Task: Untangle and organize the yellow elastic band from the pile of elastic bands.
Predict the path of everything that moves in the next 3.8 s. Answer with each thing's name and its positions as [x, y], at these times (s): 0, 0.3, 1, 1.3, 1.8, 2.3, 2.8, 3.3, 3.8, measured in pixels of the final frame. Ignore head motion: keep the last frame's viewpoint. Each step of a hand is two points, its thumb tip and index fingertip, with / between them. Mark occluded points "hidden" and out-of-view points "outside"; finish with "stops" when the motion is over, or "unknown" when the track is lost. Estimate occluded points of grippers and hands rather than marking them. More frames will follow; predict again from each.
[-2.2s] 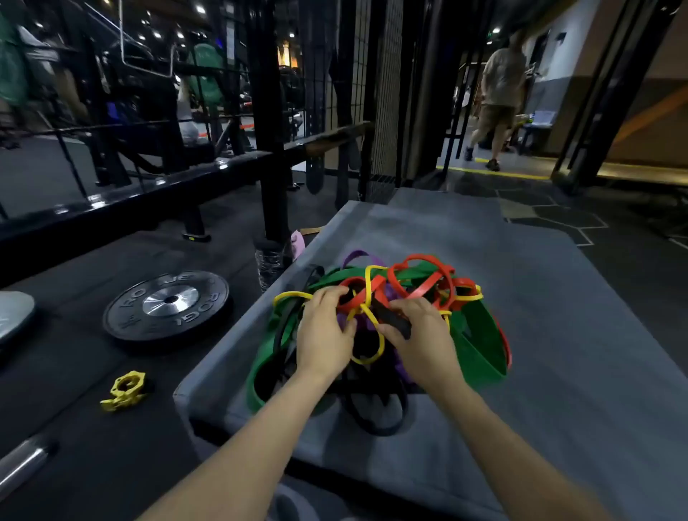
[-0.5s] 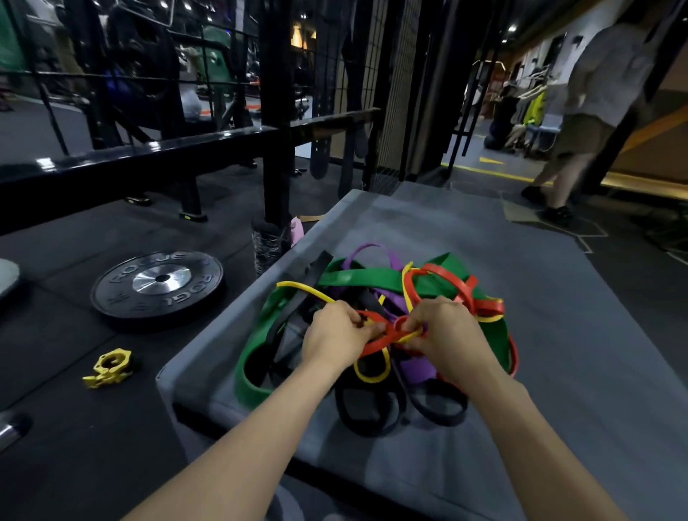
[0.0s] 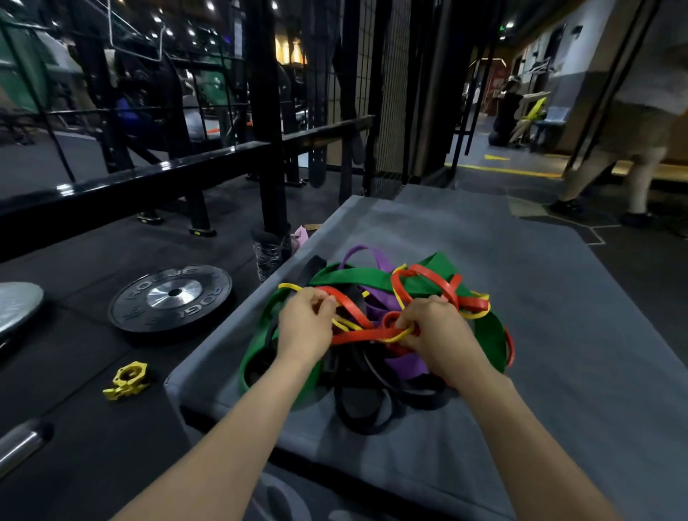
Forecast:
yellow elastic band: [365, 329] [361, 327] [359, 335] [384, 309] [382, 319] [382, 319] [317, 331] [459, 332] [515, 289]
red elastic band: [403, 306] [405, 305] [401, 306] [392, 321] [402, 331] [403, 345] [436, 325] [430, 330] [439, 336]
wide green elastic band: [376, 281] [376, 281] [376, 281] [366, 271] [378, 278] [387, 317] [436, 301] [468, 301] [482, 292]
purple elastic band: [385, 309] [385, 309] [385, 309] [385, 309] [385, 309] [372, 290] [370, 273] [382, 281] [385, 282]
left hand: [331, 298]/[333, 303] [341, 309]/[337, 290] [335, 302]/[334, 292] [341, 283]/[343, 270] [378, 287]/[374, 267] [359, 307]/[361, 305] [429, 294]/[435, 279] [420, 296]/[425, 294] [399, 315]/[413, 303]
right hand: [398, 339]/[393, 324] [402, 335]/[392, 322] [410, 334]/[378, 326] [427, 291]/[402, 274] [399, 284]/[402, 281] [419, 312]/[413, 302] [475, 302]/[486, 325] [494, 293]/[503, 302] [553, 279]/[549, 291]

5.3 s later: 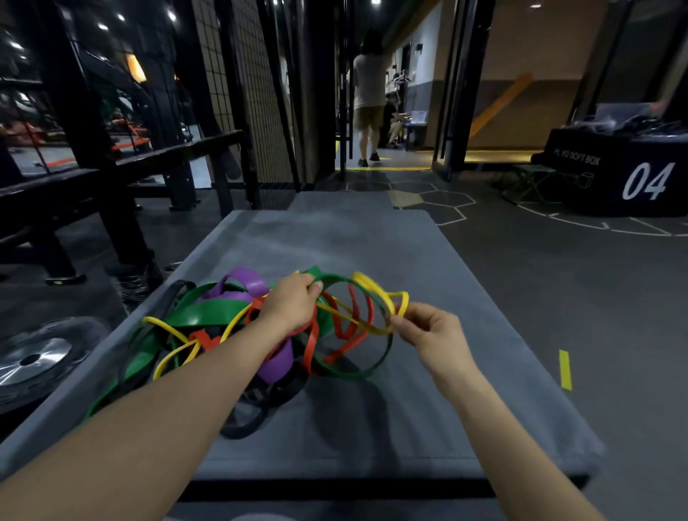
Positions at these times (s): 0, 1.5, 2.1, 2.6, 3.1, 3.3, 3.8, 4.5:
yellow elastic band: [371, 306] [310, 404] [348, 360] [350, 309] [373, 315] [371, 317] [366, 317] [342, 295]
red elastic band: [328, 322] [303, 334] [324, 314] [299, 329] [274, 332] [279, 336] [281, 356] [310, 358]
wide green elastic band: [323, 317] [294, 355] [298, 346] [295, 319] [295, 319] [295, 319] [295, 319] [313, 321]
left hand: [318, 280]/[308, 297] [281, 352]/[304, 337] [298, 353]/[315, 330] [320, 267]/[310, 260] [275, 265]/[274, 264] [263, 256]/[265, 260] [316, 309]/[310, 315] [328, 326]/[336, 314]
right hand: [391, 317]/[383, 312] [319, 341]/[327, 333] [344, 283]/[351, 284] [329, 253]/[328, 258] [365, 255]/[366, 254] [365, 260]/[367, 260] [374, 309]/[378, 308] [359, 302]/[363, 304]

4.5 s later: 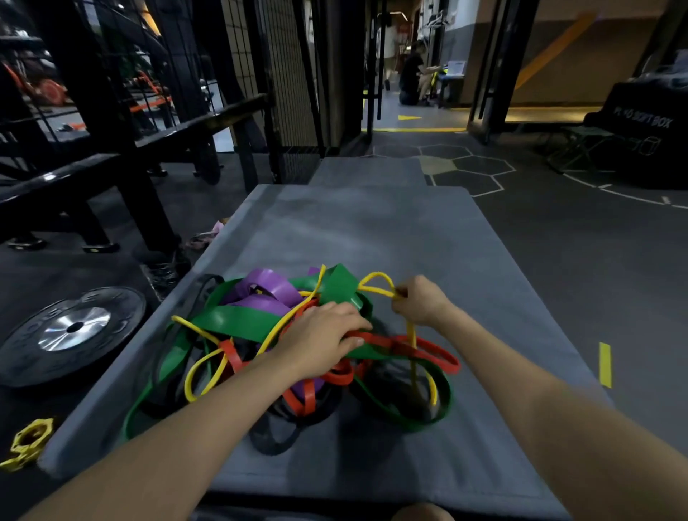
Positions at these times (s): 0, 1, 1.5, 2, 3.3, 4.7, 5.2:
yellow elastic band: [376, 292] [360, 307] [347, 294] [352, 306] [418, 302] [289, 252] [314, 223]
red elastic band: [344, 367] [313, 353] [318, 356] [317, 364] stops
wide green elastic band: [355, 349] [324, 307] [337, 314] [344, 320] [356, 319] [258, 329] [258, 329]
left hand: [365, 338]/[373, 322] [299, 279]/[306, 272] [338, 295]/[345, 285] [334, 315]/[327, 305] [332, 293]/[335, 284] [292, 226]/[298, 224] [319, 238]/[318, 248]
right hand: [397, 307]/[402, 311] [334, 265]/[332, 257] [370, 291]/[377, 301] [368, 306]/[371, 309] [364, 312]/[360, 313] [315, 290]/[328, 288] [370, 178]/[366, 184]

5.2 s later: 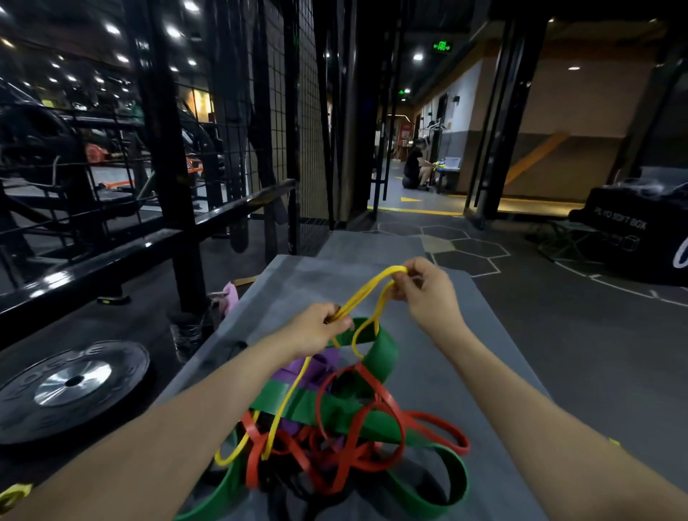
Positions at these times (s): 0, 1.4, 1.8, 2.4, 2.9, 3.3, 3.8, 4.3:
yellow elastic band: [349, 306] [345, 339] [315, 331] [291, 330] [332, 336] [294, 340] [281, 334] [270, 337]
wide green elastic band: [328, 408] [328, 408] [328, 408] [328, 408] [328, 408] [294, 394] [292, 389] [299, 393]
left hand: [352, 319]/[351, 327] [322, 330]/[326, 341] [309, 256]/[319, 259] [293, 288]/[294, 297] [348, 282]/[357, 291] [310, 271]/[320, 277] [283, 245]/[296, 246] [267, 252]/[279, 252]
right hand: [397, 273]/[396, 279] [393, 324]/[402, 340] [388, 329]/[364, 323] [348, 276]/[348, 283] [375, 237]/[370, 220] [316, 364]/[330, 356] [320, 343]/[322, 353] [312, 345]/[321, 347]

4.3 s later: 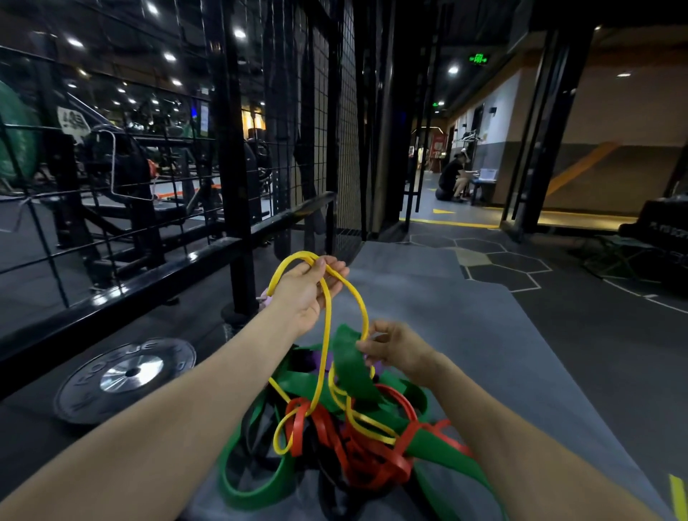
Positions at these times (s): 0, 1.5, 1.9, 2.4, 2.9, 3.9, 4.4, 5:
yellow elastic band: [325, 338] [339, 316] [347, 293] [346, 312] [305, 360] [285, 377] [324, 368] [320, 381]
red elastic band: [365, 446] [365, 446] [365, 446] [365, 446] [365, 446] [365, 446] [419, 424] [424, 440]
wide green elastic band: [355, 381] [355, 381] [355, 381] [355, 381] [355, 381] [319, 374] [395, 342] [389, 350]
purple elastic band: [328, 363] [328, 363] [328, 363] [328, 363] [328, 363] [338, 366] [419, 357] [411, 380]
black elastic band: [333, 489] [333, 489] [333, 489] [333, 489] [333, 489] [333, 489] [370, 463] [367, 470]
left hand: [323, 261]/[335, 261] [342, 275]/[352, 275] [351, 285]/[361, 281] [360, 294]/[362, 295] [310, 322]/[316, 319] [292, 331]/[296, 341] [319, 320]/[319, 327] [316, 346]/[315, 352]
right hand: [361, 348]/[371, 350] [390, 310]/[392, 315] [400, 260]/[396, 259] [366, 289]/[360, 282] [361, 339]/[356, 331] [318, 401]/[340, 367] [420, 333]/[425, 322] [390, 339]/[405, 314]

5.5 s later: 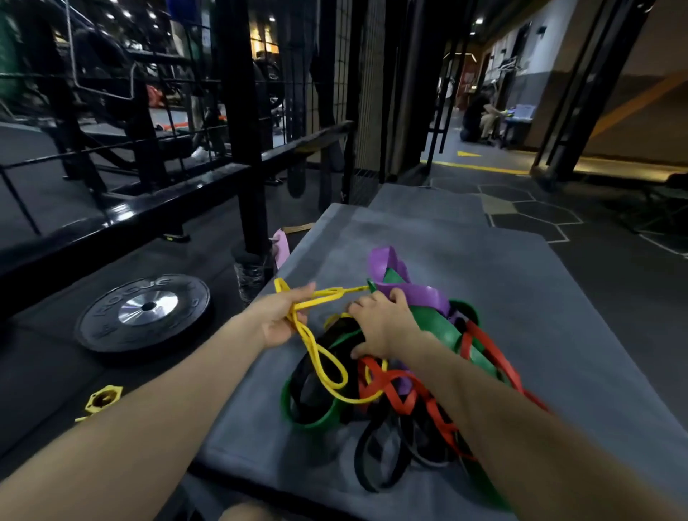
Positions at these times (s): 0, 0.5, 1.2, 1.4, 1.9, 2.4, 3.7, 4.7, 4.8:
yellow elastic band: [317, 338] [323, 333] [359, 296] [379, 338] [390, 397] [446, 333] [324, 377] [337, 369] [346, 354]
red elastic band: [430, 392] [447, 398] [502, 372] [506, 383] [500, 396] [512, 399] [518, 423] stops
wide green elastic band: [425, 328] [371, 320] [501, 305] [518, 317] [605, 334] hidden [452, 378] [545, 383] [552, 382]
purple elastic band: [406, 299] [430, 332] [426, 363] [411, 375] [409, 379] [415, 374] [412, 388] stops
black elastic band: [382, 424] [385, 410] [416, 384] [411, 407] [419, 433] [437, 429] [384, 343] [447, 353] [449, 350]
left hand: [316, 289]/[314, 295] [309, 294]/[308, 295] [310, 270]/[309, 276] [364, 305]/[348, 302] [463, 350]/[440, 302] [454, 296]/[437, 263] [385, 298]/[384, 304] [390, 316]/[394, 331] [403, 293]/[400, 308]
right hand: [348, 350]/[348, 307] [401, 283]/[388, 275] [574, 271]/[575, 267] [534, 293]/[529, 286] [506, 298]/[513, 301] [481, 213]/[484, 219] [427, 322]/[413, 287] [497, 345]/[480, 323] [496, 341]/[478, 317]

